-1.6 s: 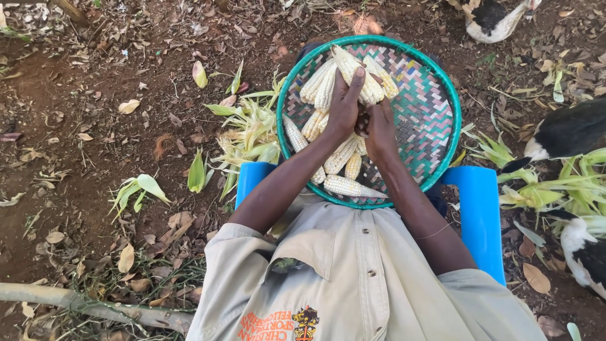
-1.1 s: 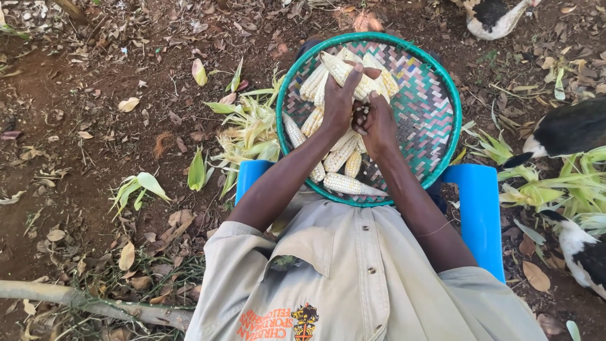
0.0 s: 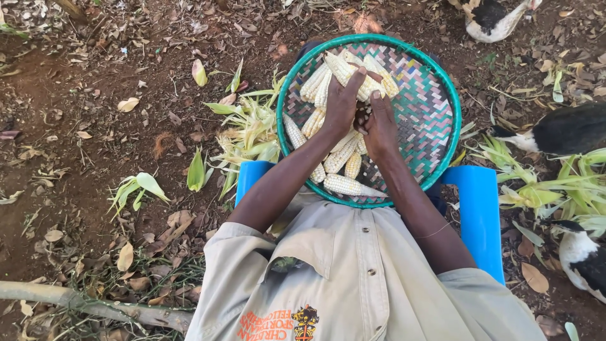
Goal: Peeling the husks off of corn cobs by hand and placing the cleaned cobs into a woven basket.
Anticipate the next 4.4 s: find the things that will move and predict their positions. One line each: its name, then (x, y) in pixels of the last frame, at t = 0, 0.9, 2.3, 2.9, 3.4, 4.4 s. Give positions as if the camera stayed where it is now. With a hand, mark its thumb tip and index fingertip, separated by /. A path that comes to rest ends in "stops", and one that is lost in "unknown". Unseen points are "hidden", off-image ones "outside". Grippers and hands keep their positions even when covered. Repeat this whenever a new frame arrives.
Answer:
large pale corn cob: (354, 77) (362, 79) (358, 79) (348, 77) (344, 76) (340, 75)
left hand: (360, 76)/(355, 77) (369, 73)/(365, 71) (370, 73)/(382, 84) (363, 69)/(357, 69) (357, 62)/(370, 81) (352, 66)/(364, 83)
right hand: (379, 97)/(378, 90) (376, 109)/(386, 90) (382, 106)/(386, 90) (376, 100)/(382, 89) (375, 97)/(371, 83) (370, 98)/(362, 86)

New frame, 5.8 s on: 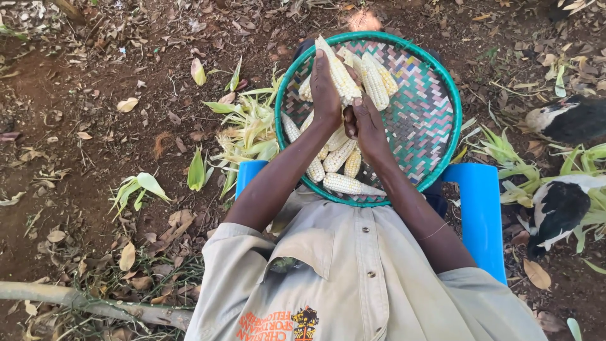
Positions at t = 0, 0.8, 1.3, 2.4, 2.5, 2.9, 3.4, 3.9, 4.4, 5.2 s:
left hand: (321, 56)/(318, 50) (326, 55)/(323, 48) (317, 53)/(331, 52) (322, 49)/(350, 64) (322, 49)/(339, 52) (318, 52)/(344, 46) (320, 55)/(347, 53) (327, 57)/(326, 48) (321, 55)/(320, 50) (336, 56)/(348, 50)
right hand: (356, 101)/(347, 111) (356, 108)/(348, 105) (357, 101)/(357, 76) (352, 105)/(360, 78) (353, 106)/(360, 79) (363, 92)/(356, 111) (360, 105)/(369, 89) (360, 112)/(371, 91) (357, 102)/(367, 90) (358, 105)/(355, 92)

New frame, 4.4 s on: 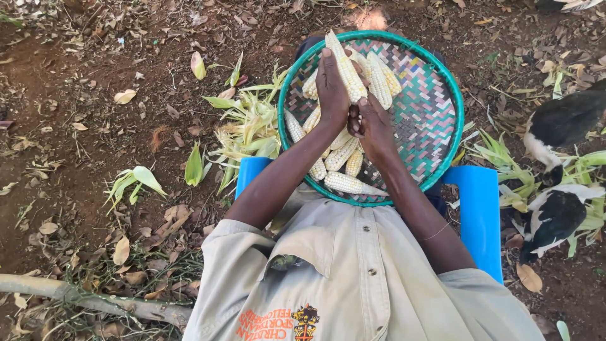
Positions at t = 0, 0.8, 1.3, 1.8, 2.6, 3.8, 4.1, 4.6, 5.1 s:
left hand: (327, 54)/(326, 49) (344, 55)/(355, 50) (347, 61)/(343, 45) (342, 54)/(350, 68) (356, 58)/(360, 50) (350, 55)/(355, 62) (347, 55)/(354, 62) (353, 56)/(358, 60) (351, 55)/(356, 52)
right hand: (362, 102)/(371, 91) (363, 105)/(359, 92) (368, 105)/(360, 99) (359, 104)/(353, 100) (363, 111)/(358, 94) (365, 102)/(356, 87) (362, 104)/(364, 79) stops

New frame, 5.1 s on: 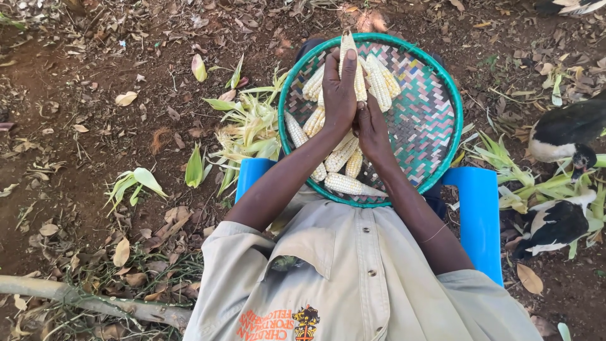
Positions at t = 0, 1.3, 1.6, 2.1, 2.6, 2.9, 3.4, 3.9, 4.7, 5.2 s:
large pale corn cob: (354, 70) (365, 70) (366, 72) (354, 74) (357, 74) (354, 75) (349, 73) (331, 63) stops
medium cream corn cob: (342, 154) (342, 154) (342, 154) (342, 154) (342, 154) (342, 154) (342, 154) (342, 154) (342, 154) (360, 160)
left hand: (351, 57)/(357, 54) (356, 63)/(363, 75) (358, 67)/(360, 85) (347, 65)/(358, 75) (351, 66)/(360, 74) (343, 64)/(364, 65) (340, 65)/(359, 63) (321, 53)/(339, 56) (325, 52)/(341, 54) (320, 49)/(328, 39)
right hand: (361, 108)/(364, 82) (365, 103)/(363, 84) (366, 107)/(361, 121) (356, 104)/(360, 82) (366, 106)/(359, 83) (362, 102)/(353, 101) (361, 102)/(353, 107) (331, 153)/(339, 126) (339, 148)/(339, 119) (361, 172)/(376, 137)

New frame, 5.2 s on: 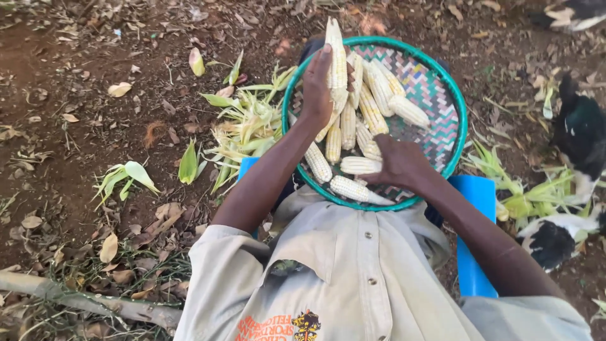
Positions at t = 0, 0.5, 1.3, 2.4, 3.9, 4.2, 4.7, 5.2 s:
large pale corn cob: (336, 63) (325, 58) (311, 61) (330, 62) (326, 65) (329, 62) (327, 64) (341, 57)
long tapered white corn cob: (358, 191) (358, 191) (358, 191) (358, 191) (358, 191) (358, 191) (358, 191) (373, 166)
short yellow corn cob: (362, 180) (362, 180) (362, 180) (362, 180) (388, 50) (376, 63) stops
medium cream corn cob: (363, 166) (399, 122) stops
plump white corn cob: (409, 111) (409, 111) (383, 57) (400, 84) stops
long yellow-speckled corn cob: (391, 81) (391, 81) hidden (432, 58) hidden (430, 83) stops
small pointed yellow corn cob: (333, 141) (333, 141) (333, 141) (333, 141) (333, 141) (333, 141) (365, 106) (396, 66)
left hand: (326, 53)/(333, 43) (313, 48)/(316, 40) (299, 50)/(300, 42) (322, 51)/(341, 50) (315, 53)/(320, 43) (317, 50)/(322, 41) (311, 51)/(339, 51) (336, 59)/(336, 60)
right hand: (361, 177)/(377, 143) (408, 111)/(436, 80) (381, 77)/(394, 50) (413, 80)/(437, 60) (374, 63)/(392, 41) (356, 93)/(358, 94) (360, 126)/(357, 99) (363, 168)/(377, 144)

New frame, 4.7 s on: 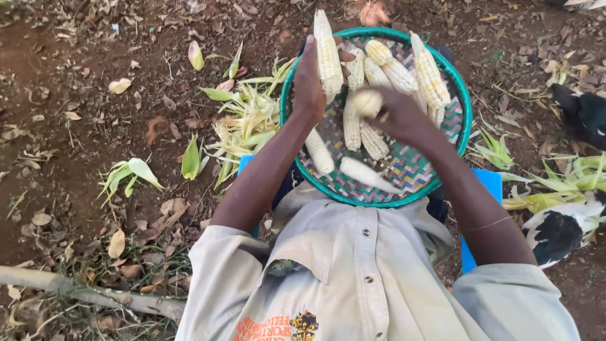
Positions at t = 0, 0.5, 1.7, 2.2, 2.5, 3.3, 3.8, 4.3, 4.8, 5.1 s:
large pale corn cob: (328, 55) (342, 48) (325, 54) (305, 49) (310, 52) (348, 69) (359, 74) (368, 72) stops
long tapered white corn cob: (366, 175) (375, 163) (420, 73) stops
slender white corn cob: (318, 150) (318, 150) (332, 137) (367, 99) (370, 34) (346, 33) stops
small pointed yellow corn cob: (365, 102) (400, 59) stops
left hand: (310, 42)/(340, 41) (337, 50)/(337, 50) (317, 41)/(323, 52) (294, 43)/(304, 54) (297, 41)/(303, 54) (340, 55)/(359, 59) (356, 64)/(366, 69) (368, 71)/(373, 64) (374, 72)/(373, 66) (374, 72)/(370, 68)
right hand: (363, 119)/(359, 91) (366, 162)/(381, 138) (333, 154)/(343, 125) (377, 108)/(380, 94) (360, 59)/(380, 24) (358, 96)/(345, 87) (363, 105)/(357, 80) (368, 110)/(362, 86) (367, 109)/(373, 80) (369, 109)/(378, 79)

